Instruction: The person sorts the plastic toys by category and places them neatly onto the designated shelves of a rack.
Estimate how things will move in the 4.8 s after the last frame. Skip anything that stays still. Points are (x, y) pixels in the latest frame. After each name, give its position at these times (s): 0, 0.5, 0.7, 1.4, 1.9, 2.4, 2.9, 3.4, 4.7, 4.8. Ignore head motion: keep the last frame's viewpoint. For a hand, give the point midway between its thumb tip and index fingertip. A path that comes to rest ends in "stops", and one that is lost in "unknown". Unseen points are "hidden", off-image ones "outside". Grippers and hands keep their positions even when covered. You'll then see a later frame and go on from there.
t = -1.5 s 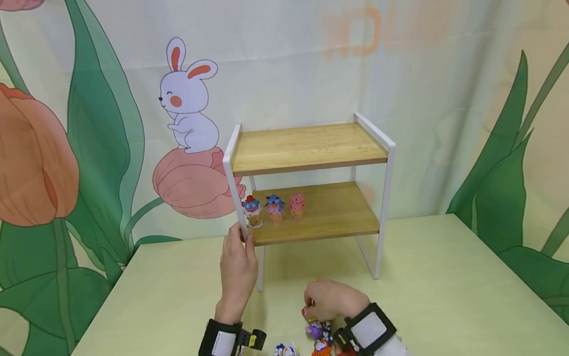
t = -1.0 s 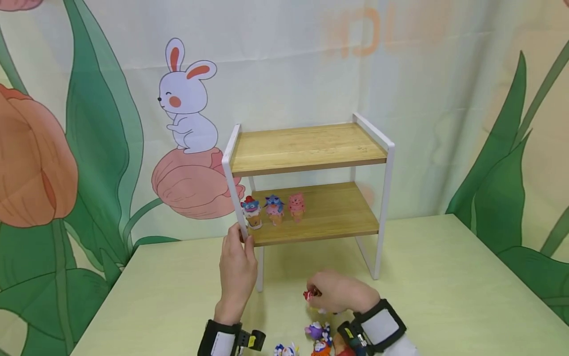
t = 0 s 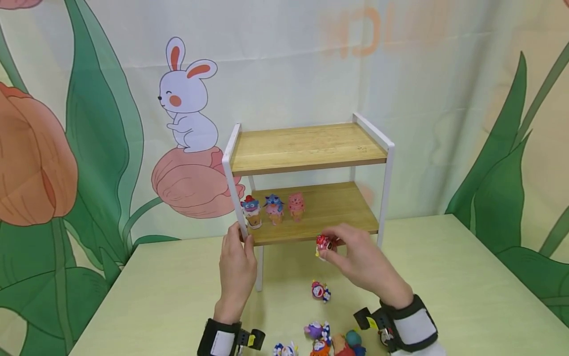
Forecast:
pink bear ice cream figurine: (324, 246) (331, 230) (333, 224) (324, 198) (322, 200) stops
right hand: (310, 240) (318, 223) (320, 217) (310, 189) (308, 190) (306, 189) (309, 186) (322, 196) (332, 298) (334, 309)

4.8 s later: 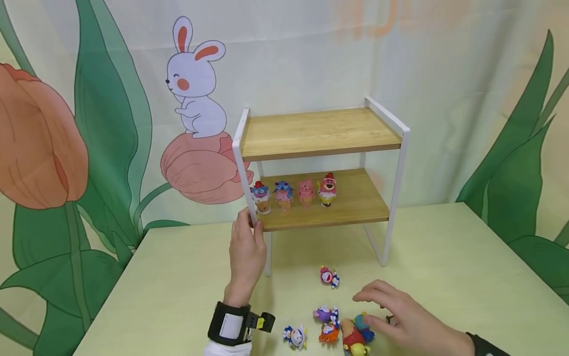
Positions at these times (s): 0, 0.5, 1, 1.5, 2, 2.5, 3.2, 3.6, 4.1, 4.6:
yellow and red ice cream figurine: (354, 338) (354, 338) (356, 345) (353, 342) (350, 296) (359, 243) (356, 197) (351, 190) stops
right hand: (343, 295) (335, 329) (334, 332) (334, 325) (335, 282) (344, 232) (341, 189) (337, 181) stops

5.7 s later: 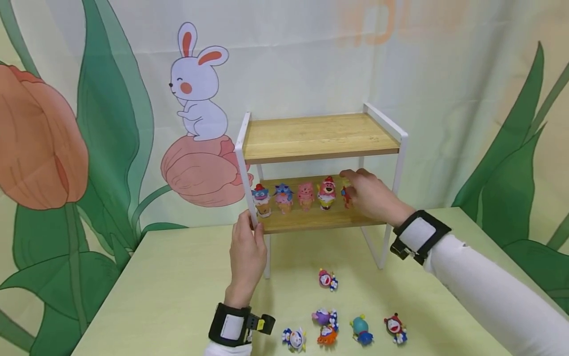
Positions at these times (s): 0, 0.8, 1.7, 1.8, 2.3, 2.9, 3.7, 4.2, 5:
pink-hooded Doraemon figurine: (328, 280) (328, 280) (328, 280) (328, 280) (328, 280) (328, 280) (325, 275) (321, 277) (330, 267)
right hand: (332, 182) (331, 189) (340, 222) (335, 223) (324, 239) (317, 250) (311, 264) (311, 272) (313, 254)

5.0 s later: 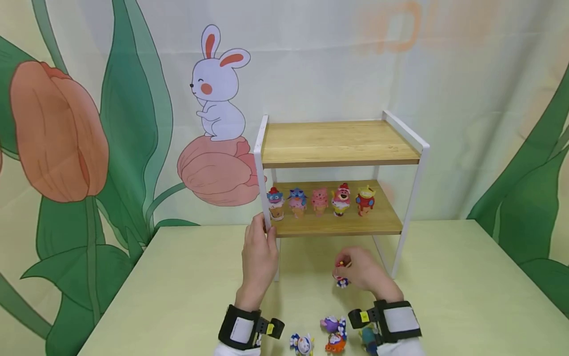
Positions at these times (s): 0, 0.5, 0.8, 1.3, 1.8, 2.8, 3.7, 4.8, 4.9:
pink-hooded Doraemon figurine: (341, 274) (346, 265) (350, 262) (349, 260) (349, 255) (332, 219) (284, 135) (275, 140) (275, 140)
right hand: (323, 260) (327, 253) (329, 250) (329, 248) (330, 243) (316, 211) (270, 132) stops

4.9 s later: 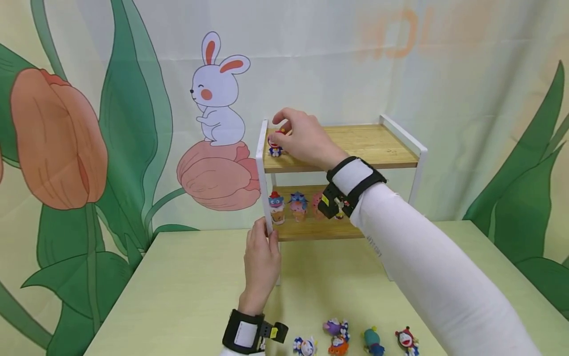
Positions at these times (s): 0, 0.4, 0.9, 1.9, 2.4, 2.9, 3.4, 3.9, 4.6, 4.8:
purple-hooded Doraemon figurine: (336, 327) (336, 327) (336, 327) (336, 327) (336, 327) (336, 327) (330, 321) (333, 319) (338, 313) (339, 309)
right hand: (267, 135) (271, 136) (276, 139) (300, 241) (324, 289) (321, 300) (313, 311) (315, 309) (324, 304) (326, 300)

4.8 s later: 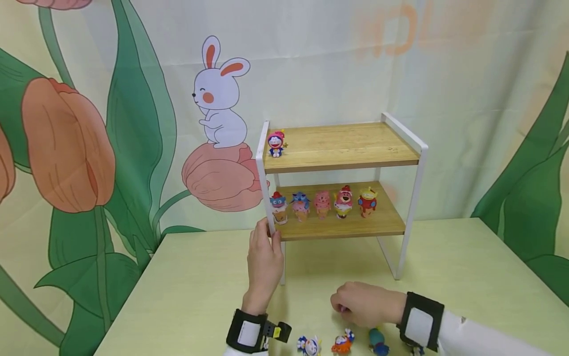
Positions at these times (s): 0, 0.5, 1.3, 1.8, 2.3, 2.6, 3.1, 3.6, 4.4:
purple-hooded Doraemon figurine: (343, 309) (337, 287) (327, 208) (310, 159) (298, 137) (298, 138) (299, 144) stops
right hand: (330, 300) (321, 282) (310, 199) (297, 156) (287, 131) (287, 134) (287, 137) (287, 137) (289, 129)

